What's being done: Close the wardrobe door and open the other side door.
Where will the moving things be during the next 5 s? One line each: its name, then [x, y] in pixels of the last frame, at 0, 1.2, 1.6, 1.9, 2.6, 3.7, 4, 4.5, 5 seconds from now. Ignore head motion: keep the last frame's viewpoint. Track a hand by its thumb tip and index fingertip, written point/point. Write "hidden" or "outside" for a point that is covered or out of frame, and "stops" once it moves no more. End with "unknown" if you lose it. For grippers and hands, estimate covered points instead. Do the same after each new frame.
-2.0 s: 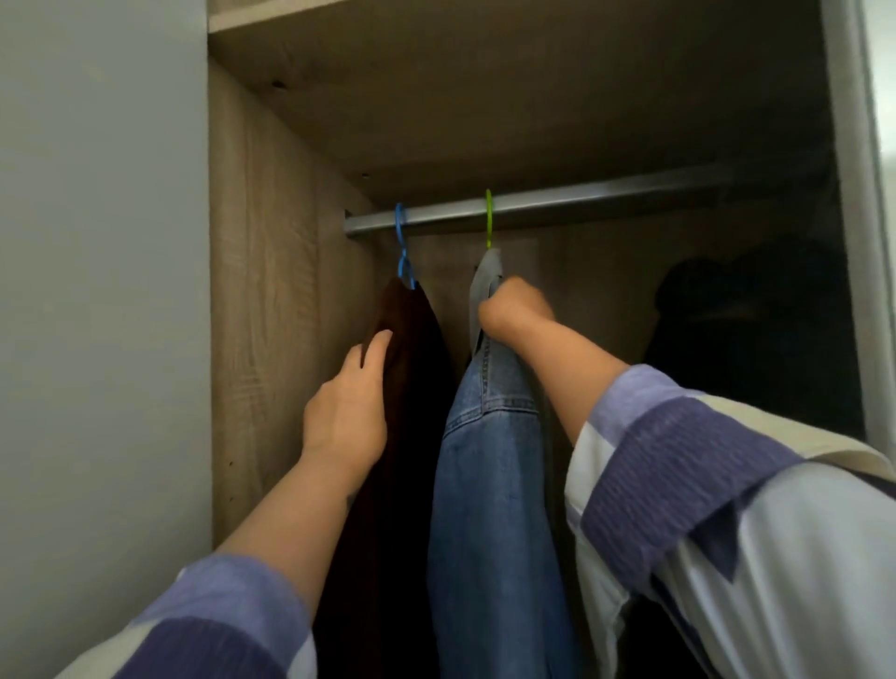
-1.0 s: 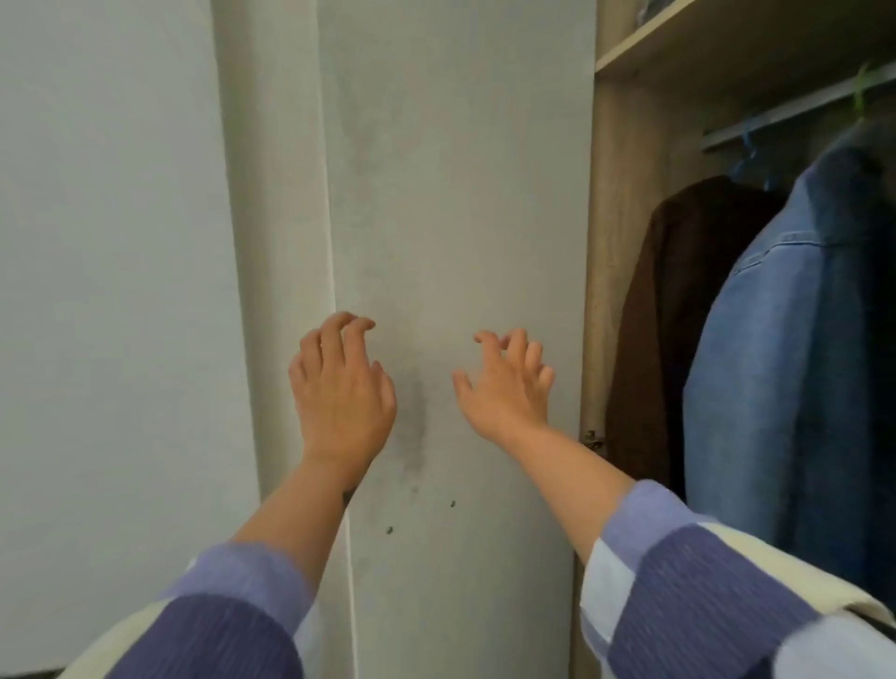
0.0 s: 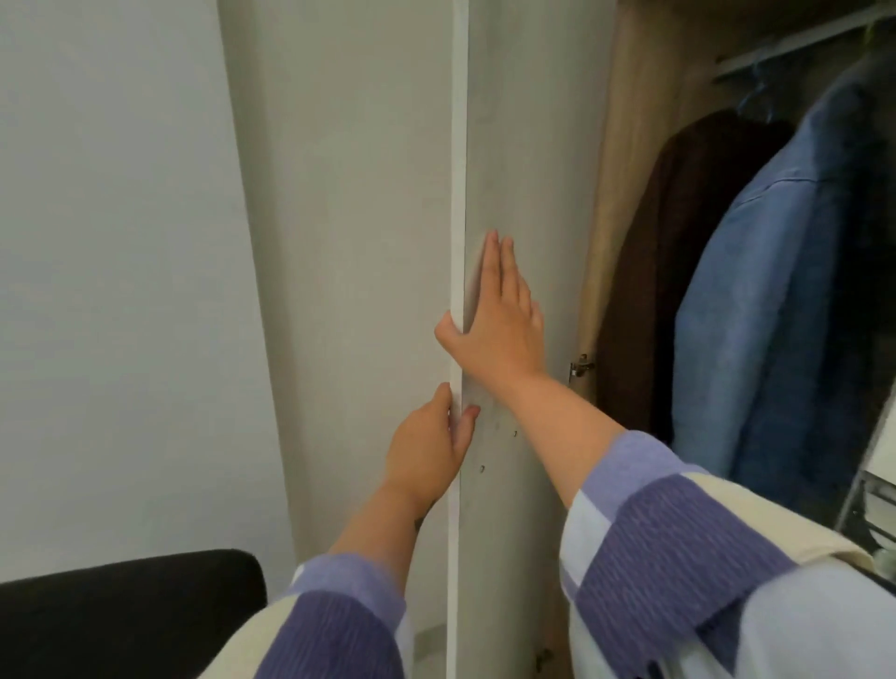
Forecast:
white left-hinged wardrobe door: [525, 294] [769, 331] [727, 326] hidden hidden hidden hidden hidden hidden
left hand: [475, 404]/[459, 416] [818, 505]/[842, 373] [795, 475]/[822, 364] outside unknown
right hand: [444, 313]/[494, 230] outside [892, 444]/outside outside unknown

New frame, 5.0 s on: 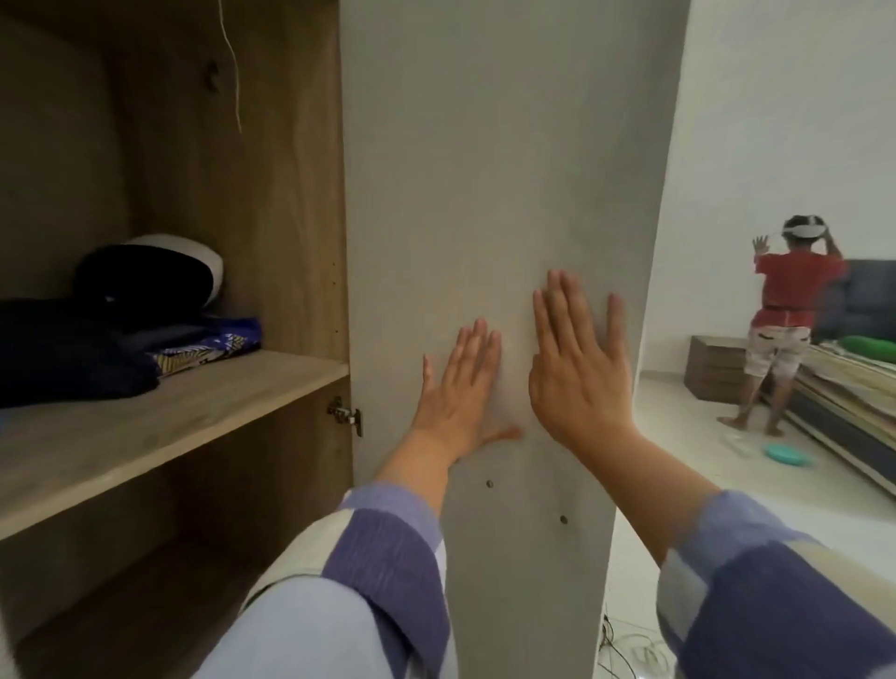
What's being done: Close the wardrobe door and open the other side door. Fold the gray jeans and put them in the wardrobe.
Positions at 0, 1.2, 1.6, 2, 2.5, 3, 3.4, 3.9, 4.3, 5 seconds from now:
white right-hinged wardrobe door: [497, 315] [484, 318] [466, 333] [466, 333] hidden hidden hidden hidden hidden hidden
left hand: [525, 427]/[491, 328] [446, 361]/[449, 292] [323, 407]/[318, 337] outside/[0, 571] unknown
right hand: [547, 350]/[550, 287] [481, 360]/[484, 306] [357, 405]/[342, 363] [172, 543]/[128, 476] unknown

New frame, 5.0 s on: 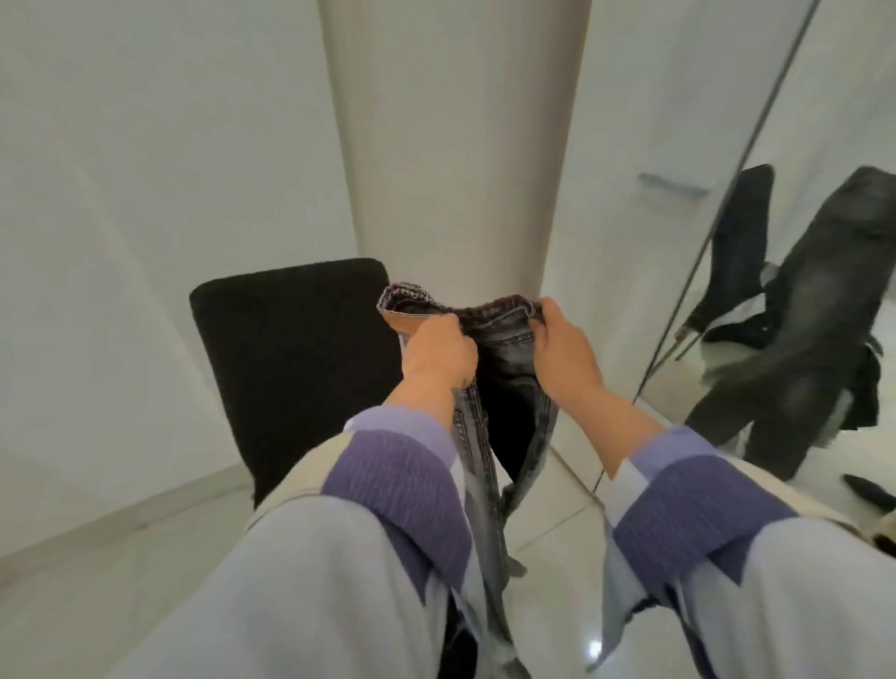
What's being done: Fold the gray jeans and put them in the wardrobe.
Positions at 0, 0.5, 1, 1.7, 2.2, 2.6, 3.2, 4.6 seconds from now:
gray jeans: [497, 413] [736, 324] [773, 350] [679, 425] [605, 598] [428, 615] [319, 356] [402, 649]
left hand: [463, 335]/[457, 332] [720, 143]/[716, 147] outside [762, 155]/[607, 173] [689, 289]/[535, 268] [224, 111]/[146, 131] [224, 150]/[191, 149] outside/[351, 648]
right hand: [539, 317]/[531, 320] outside outside [880, 144]/[874, 106] [888, 248]/outside [567, 105]/[579, 63] [349, 166]/[348, 134] [458, 657]/[433, 580]

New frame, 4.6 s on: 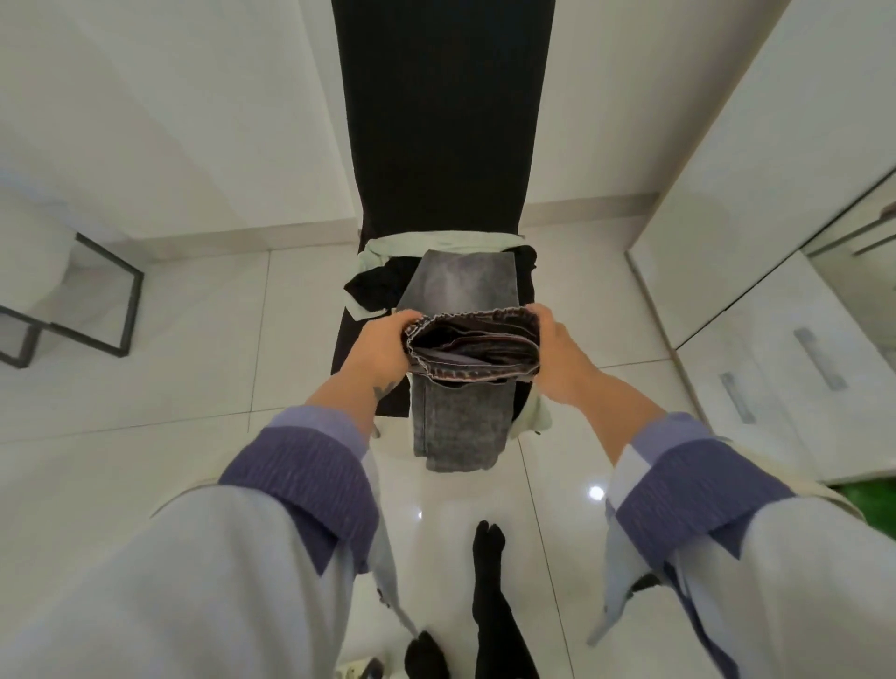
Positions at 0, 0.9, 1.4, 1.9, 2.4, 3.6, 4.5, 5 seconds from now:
gray jeans: [466, 364] [474, 346] [472, 351] [471, 336] [484, 111] [458, 302] [450, 319] [450, 315]
left hand: [417, 340]/[433, 325] [464, 316]/[450, 278] [450, 290]/[436, 271] [447, 292]/[438, 278] outside [433, 254]/[430, 225] [447, 288]/[433, 263] [412, 317]/[383, 312]
right hand: [517, 372]/[514, 308] [481, 294]/[492, 266] [483, 282]/[494, 265] [508, 284]/[507, 268] outside [480, 267]/[489, 235] [466, 284]/[479, 260] [494, 322]/[525, 329]

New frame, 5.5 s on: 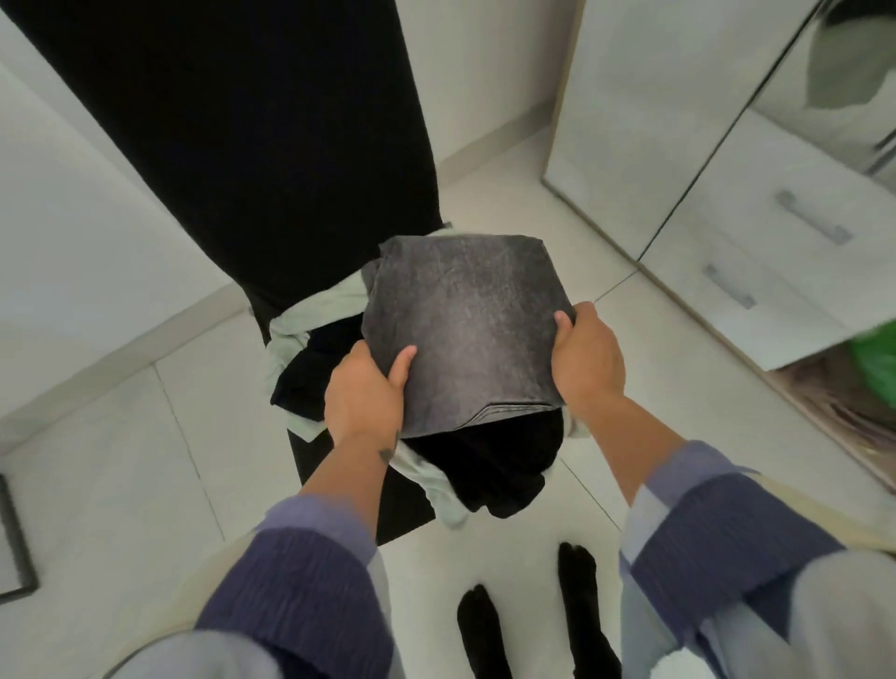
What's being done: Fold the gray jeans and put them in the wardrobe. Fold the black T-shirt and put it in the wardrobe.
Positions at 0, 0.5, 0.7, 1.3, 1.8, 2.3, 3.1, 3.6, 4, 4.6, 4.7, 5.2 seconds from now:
gray jeans: [469, 333] outside outside outside outside outside outside outside outside outside outside hidden
left hand: [412, 339]/[380, 353] [875, 91]/[775, 114] outside outside outside outside outside outside outside outside outside [531, 480]/[457, 379]
right hand: [569, 308]/[570, 323] outside outside outside outside outside outside outside outside outside outside [717, 374]/[679, 261]

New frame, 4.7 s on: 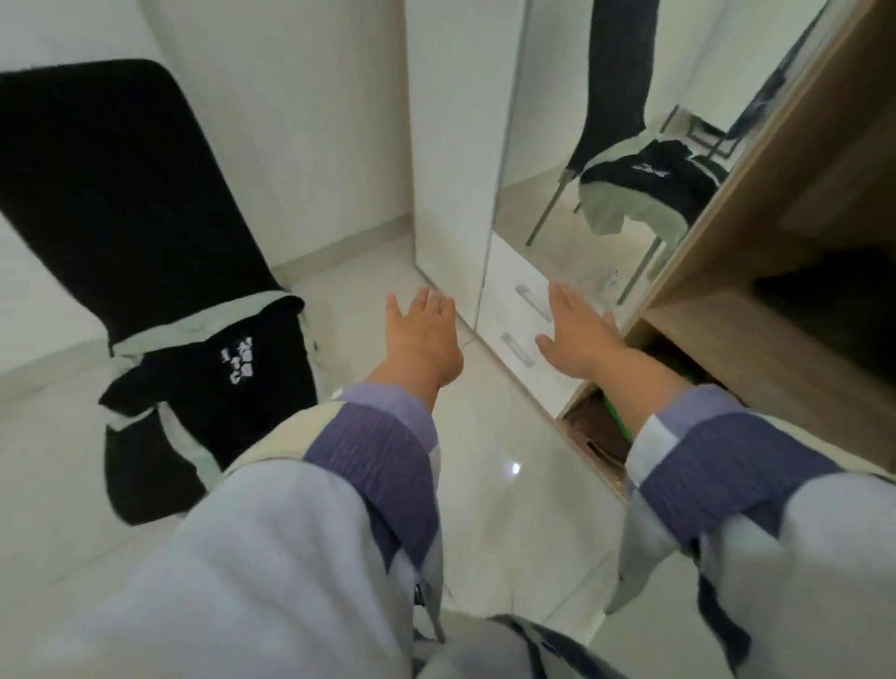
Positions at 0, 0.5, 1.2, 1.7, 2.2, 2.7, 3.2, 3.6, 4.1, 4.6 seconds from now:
black printed T-shirt: [217, 399] [217, 399] [217, 399] [246, 385] [241, 375] [197, 369] [134, 380] [80, 317] outside outside
left hand: [452, 336]/[448, 286] [140, 400]/[117, 351] [162, 366]/[145, 346] [195, 343]/[175, 321] [166, 330]/[159, 323] [121, 315]/[120, 317] [83, 281]/[47, 288] outside outside outside
right hand: [540, 331]/[556, 278] [261, 358]/[254, 305] [226, 348]/[223, 317] [239, 334]/[232, 320] [237, 316]/[239, 315] [197, 307]/[201, 302] [136, 263]/[149, 251] [101, 191]/[132, 176] [91, 107]/[80, 71] [35, 24]/outside

